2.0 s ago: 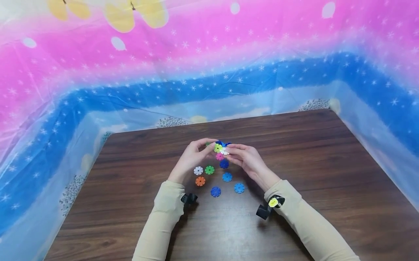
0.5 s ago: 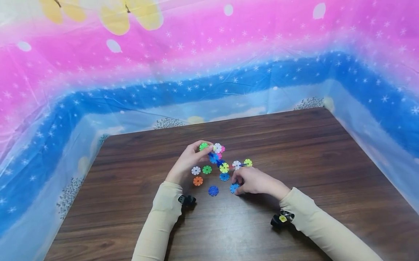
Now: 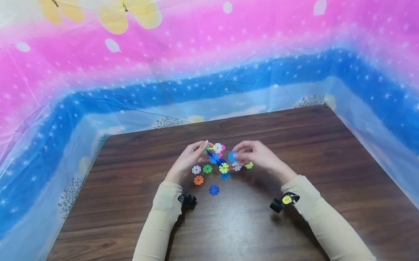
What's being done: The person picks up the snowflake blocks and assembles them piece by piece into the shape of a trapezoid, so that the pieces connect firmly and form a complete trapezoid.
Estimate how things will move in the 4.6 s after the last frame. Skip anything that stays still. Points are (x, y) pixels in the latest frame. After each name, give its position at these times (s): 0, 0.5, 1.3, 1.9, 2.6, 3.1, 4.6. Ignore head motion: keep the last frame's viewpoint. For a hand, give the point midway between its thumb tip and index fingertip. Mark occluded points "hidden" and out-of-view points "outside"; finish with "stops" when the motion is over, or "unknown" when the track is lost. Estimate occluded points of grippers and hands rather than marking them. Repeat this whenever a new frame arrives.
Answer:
light blue snowflake block: (233, 156) (228, 148) (229, 149) (227, 149) (228, 149) (227, 149) (225, 149)
right hand: (229, 155) (223, 144) stops

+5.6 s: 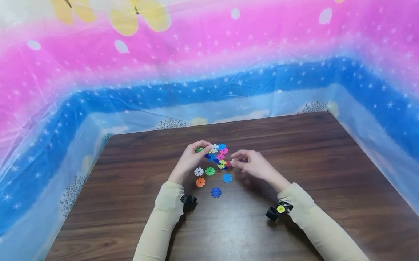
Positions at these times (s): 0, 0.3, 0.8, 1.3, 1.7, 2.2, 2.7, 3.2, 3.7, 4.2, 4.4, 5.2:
light blue snowflake block: (227, 178) (227, 178) (230, 181) (236, 148) (232, 148) (231, 149) (232, 150) (230, 149) (228, 145) (225, 143) stops
right hand: (227, 159) (224, 174) (225, 178) (231, 147) (226, 147) (226, 147) (227, 148) (224, 148) (224, 142) stops

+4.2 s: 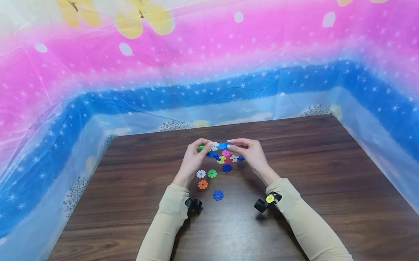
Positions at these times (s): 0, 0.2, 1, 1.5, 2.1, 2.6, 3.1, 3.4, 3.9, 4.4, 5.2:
multicolored snowflake block assembly: (219, 156) (219, 156) (221, 157) (219, 158) (221, 161) (221, 166) (221, 168) stops
light blue snowflake block: (227, 145) (228, 145) (230, 144) (229, 144) (226, 148) (225, 151) (226, 154) stops
dark blue snowflake block: (218, 195) (218, 195) (218, 195) (218, 195) (218, 195) (218, 195) (218, 195) (218, 195) (217, 195) (220, 199) (233, 148)
left hand: (209, 144) (209, 144) (211, 144) (213, 144) (215, 150) (217, 153) (220, 156) stops
right hand: (224, 143) (224, 143) (226, 142) (227, 140) (225, 144) (223, 147) (224, 151) (225, 161) (212, 192) (216, 197) (227, 143)

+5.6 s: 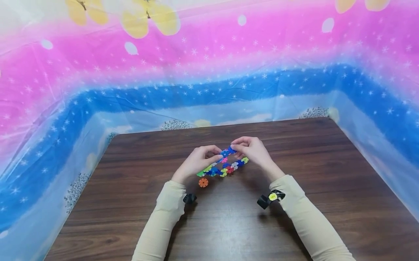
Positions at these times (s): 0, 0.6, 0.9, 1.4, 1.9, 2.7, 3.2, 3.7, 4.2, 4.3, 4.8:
multicolored snowflake block assembly: (221, 168) (222, 167) (222, 168) (222, 165) (221, 171) (216, 179) (215, 178) stops
light blue snowflake block: (225, 153) (227, 153) (227, 152) (226, 151) (225, 153) (219, 160) (219, 160) (219, 158) (220, 158) stops
dark blue snowflake block: (232, 149) (234, 151) (233, 150) (232, 150) (231, 149) (225, 156) (224, 157) (226, 155) stops
dark blue snowflake block: (227, 167) (227, 167) (227, 167) (227, 167) (227, 167) (226, 165) (232, 162) (233, 151) (234, 151) (233, 152) (237, 153)
right hand: (227, 145) (228, 146) (227, 145) (225, 146) (226, 143) (219, 165) (227, 159) (229, 147) (229, 148) (229, 149) (232, 152)

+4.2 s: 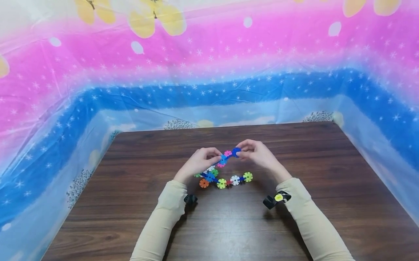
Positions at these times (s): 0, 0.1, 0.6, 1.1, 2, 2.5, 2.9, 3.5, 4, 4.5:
multicolored snowflake block assembly: (217, 176) (217, 175) (218, 176) (219, 175) (216, 177) (212, 185) stops
dark blue snowflake block: (236, 152) (236, 153) (239, 155) (239, 155) (234, 157) (224, 161) (224, 163) (220, 159) stops
right hand: (232, 150) (231, 151) (235, 153) (234, 152) (229, 155) (220, 159) (221, 156) (223, 151) (226, 155) (228, 151)

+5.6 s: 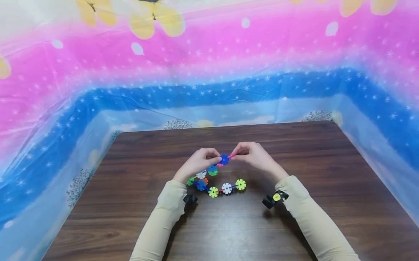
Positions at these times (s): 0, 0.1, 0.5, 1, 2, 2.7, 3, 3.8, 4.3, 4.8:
multicolored snowflake block assembly: (210, 183) (210, 183) (210, 182) (209, 181) (200, 180) stops
light blue snowflake block: (211, 169) (212, 169) hidden hidden (200, 167) (201, 168) stops
dark blue snowflake block: (224, 159) (224, 160) (224, 159) (223, 161) (212, 158) (213, 158) stops
pink snowflake block: (232, 156) (233, 156) (231, 157) (230, 159) (218, 155) (218, 155) (219, 156) stops
pink snowflake block: (221, 165) (221, 165) (221, 165) (221, 165) (221, 165) (220, 168) (229, 164) (230, 150) stops
left hand: (217, 159) (218, 159) (217, 158) (217, 158) (208, 156) stops
right hand: (227, 156) (227, 157) (225, 157) (224, 159) (215, 163) (215, 167) (224, 163) (226, 150) stops

